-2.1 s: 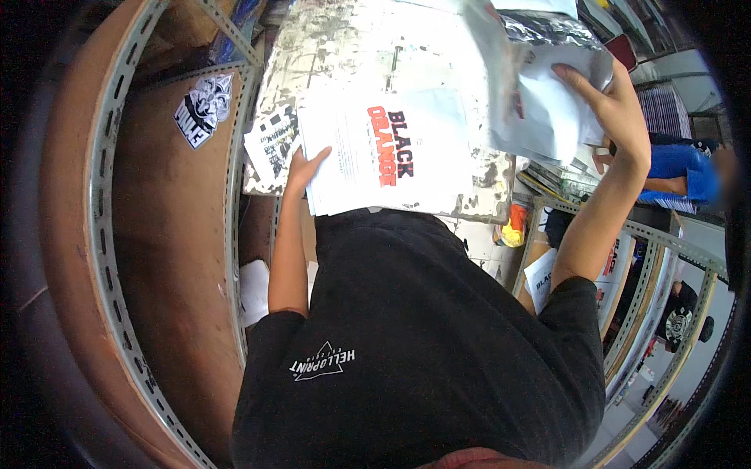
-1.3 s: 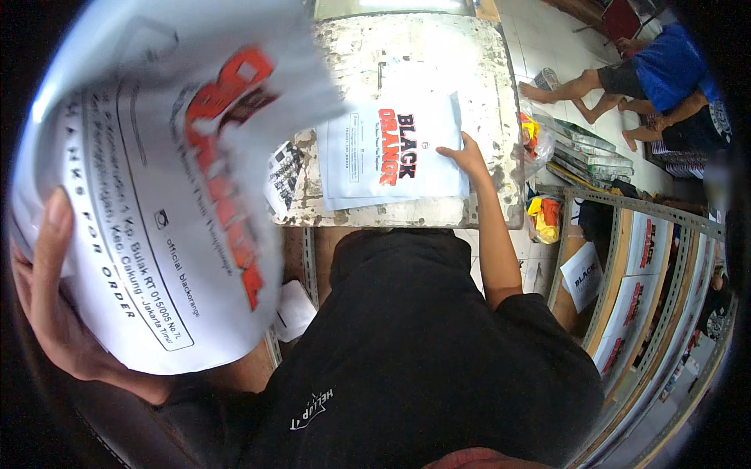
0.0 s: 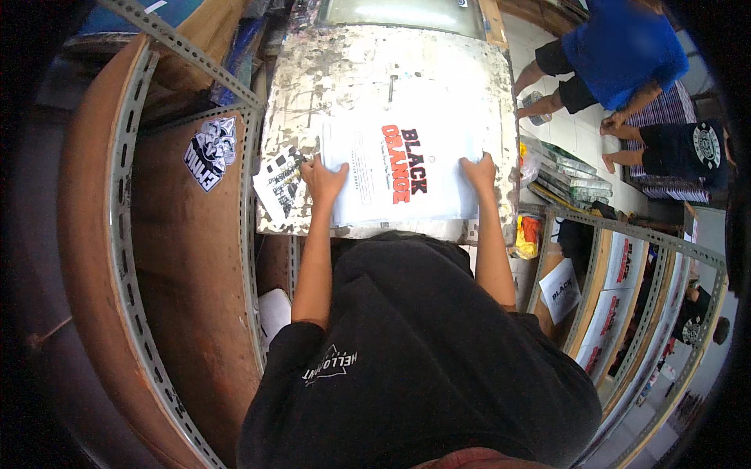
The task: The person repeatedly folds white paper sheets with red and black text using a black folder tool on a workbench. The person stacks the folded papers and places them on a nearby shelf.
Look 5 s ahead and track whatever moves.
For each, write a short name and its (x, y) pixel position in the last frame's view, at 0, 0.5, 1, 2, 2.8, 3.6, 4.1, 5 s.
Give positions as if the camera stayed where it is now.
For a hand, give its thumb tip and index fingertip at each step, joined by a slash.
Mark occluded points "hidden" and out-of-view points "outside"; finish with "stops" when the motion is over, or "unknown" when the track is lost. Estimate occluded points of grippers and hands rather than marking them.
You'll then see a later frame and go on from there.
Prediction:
stack of white printed mailer bags: (401, 166) (392, 173) (394, 147) (405, 155) (406, 162) (399, 161) (402, 109) (412, 154)
left hand: (342, 166)/(317, 159) (339, 163)/(340, 169) (333, 159)/(324, 154) (338, 135)/(332, 134) (349, 152)/(319, 141) (340, 156)/(334, 151) (342, 145)/(327, 136) (362, 146)/(347, 144)
right hand: (457, 160)/(480, 152) (445, 164)/(448, 164) (449, 156)/(456, 155) (470, 142)/(473, 137) (473, 159)/(494, 157) (451, 153)/(455, 155) (458, 143)/(466, 137) (466, 151)/(473, 145)

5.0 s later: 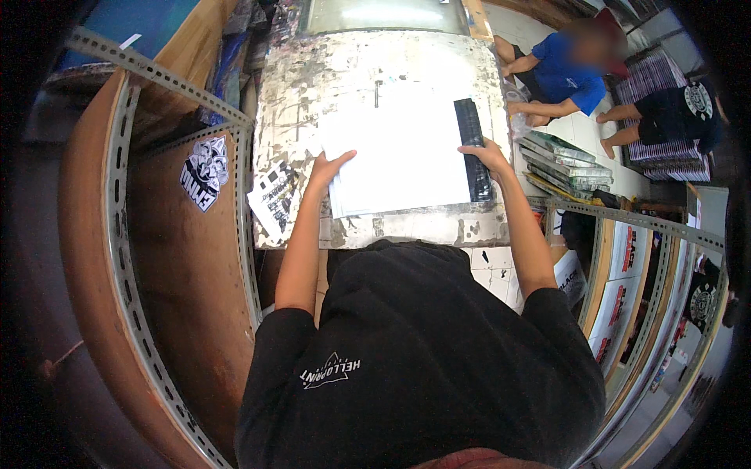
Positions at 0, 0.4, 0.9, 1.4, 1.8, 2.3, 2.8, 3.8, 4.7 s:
stack of white printed mailer bags: (405, 158) (407, 158) (404, 159) (313, 178) (245, 274) (212, 280) hidden hidden (230, 323)
left hand: (354, 154)/(340, 152) (336, 151)/(312, 154) (351, 152)/(342, 157) (269, 218)/(269, 215) (219, 313)/(220, 311) (183, 288)/(173, 295) (436, 277)/(431, 236) (441, 342)/(438, 343) (488, 409)/(485, 399)
right hand: (460, 152)/(467, 145) (461, 150)/(469, 144) (465, 149)/(467, 143) (364, 134)/(364, 124) (217, 217)/(215, 205) (236, 256)/(228, 247) (453, 329)/(456, 323) (500, 441)/(501, 439) (552, 406)/(556, 405)

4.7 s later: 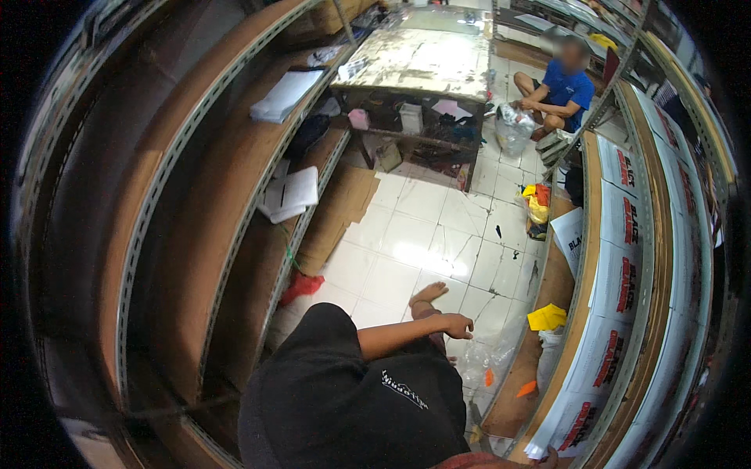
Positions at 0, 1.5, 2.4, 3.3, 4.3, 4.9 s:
white printed mailer bags: (569, 428) (611, 389) (599, 366) (566, 391) (619, 307) (615, 314)
left hand: (472, 337)/(471, 328) (604, 368)/(600, 362) (588, 351)/(583, 336) (561, 370)/(556, 358) (612, 269)/(607, 258) (608, 274)/(598, 264)
right hand: (566, 403)/(573, 406) (609, 414)/(620, 408) (600, 392)/(604, 387) (581, 418)/(584, 414) (636, 326)/(640, 329) (628, 333)/(626, 338)

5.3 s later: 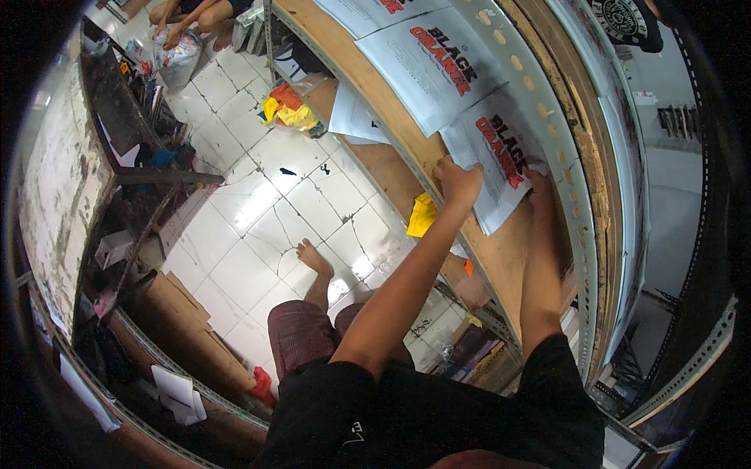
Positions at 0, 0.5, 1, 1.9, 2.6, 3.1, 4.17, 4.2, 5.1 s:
white printed mailer bags: (495, 155) (500, 191) (451, 77) (443, 79) (454, 45) (377, 1) (368, 29) (363, 34) (92, 205)
left hand: (475, 164)/(458, 156) (474, 191)/(460, 170) (420, 86)/(397, 71) (411, 76)/(382, 76) (412, 39)/(389, 18) outside (332, 48)/(322, 42) (329, 52)/(320, 47) (74, 255)/(82, 255)
right hand: (525, 171)/(521, 169) (530, 206)/(527, 196) (503, 98)/(511, 92) (481, 94)/(482, 94) (493, 74)/(499, 71) outside (431, 92)/(425, 100) (433, 94)/(423, 101) (99, 178)/(111, 170)

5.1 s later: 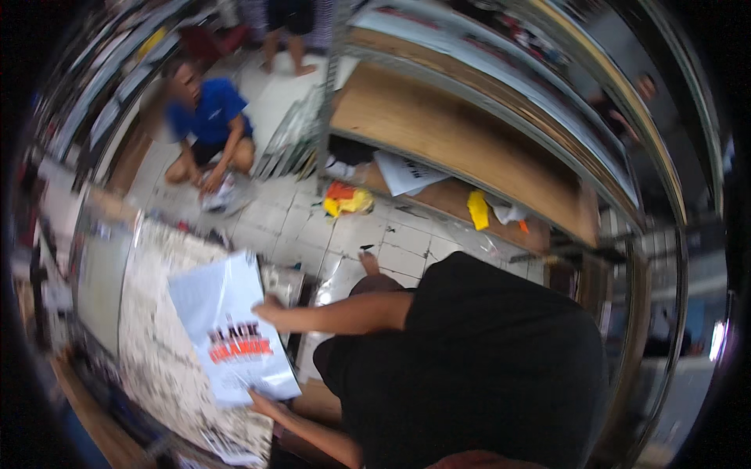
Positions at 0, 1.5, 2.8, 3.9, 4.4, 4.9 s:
white printed mailer bags: (232, 332) (189, 314) (189, 314) (189, 314) hidden hidden
white printed mailer bags: hidden (636, 198) (604, 248) (244, 316) (240, 319) (241, 325)
left hand: (243, 374)/(244, 375) (530, 233)/(523, 221) (587, 255)/(579, 254) (240, 371)/(237, 377) (291, 338)/(279, 334) (498, 248)/(492, 240)
right hand: (253, 298)/(259, 289) (627, 218)/(629, 207) (620, 259)/(609, 255) (257, 277)/(255, 260) (441, 260)/(437, 251) (615, 196)/(619, 184)

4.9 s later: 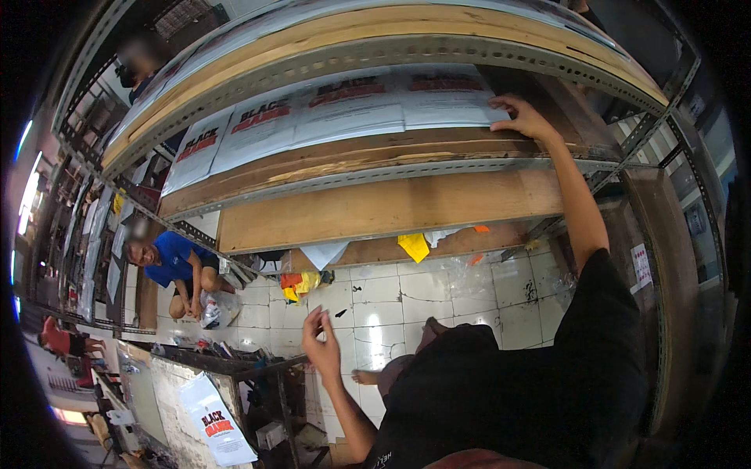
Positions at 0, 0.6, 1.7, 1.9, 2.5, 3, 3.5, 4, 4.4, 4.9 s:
white printed mailer bags: (446, 94) (445, 109) (325, 329) (247, 388) (220, 426) stops
white printed mailer bags: (349, 103) (349, 103) (349, 103) (349, 103) (349, 103) (349, 103) (348, 97) (384, 160) (339, 264) (241, 390)
left hand: (325, 316)/(319, 309) (479, 165)/(478, 169) (313, 382)/(309, 375) (255, 438)/(252, 432) (236, 459)/(231, 468) (277, 387)/(269, 382) (370, 239)/(357, 229) (361, 203)/(353, 200) (322, 319)/(320, 311) (250, 422)/(256, 414)
right hand: (492, 125)/(491, 102) (485, 140)/(482, 131) (336, 288)/(336, 276) (233, 360)/(227, 345) (247, 381)/(240, 366) (377, 208)/(378, 192) (390, 117)/(388, 105) (444, 189)/(441, 178) (380, 251)/(385, 235) (244, 365)/(244, 349)

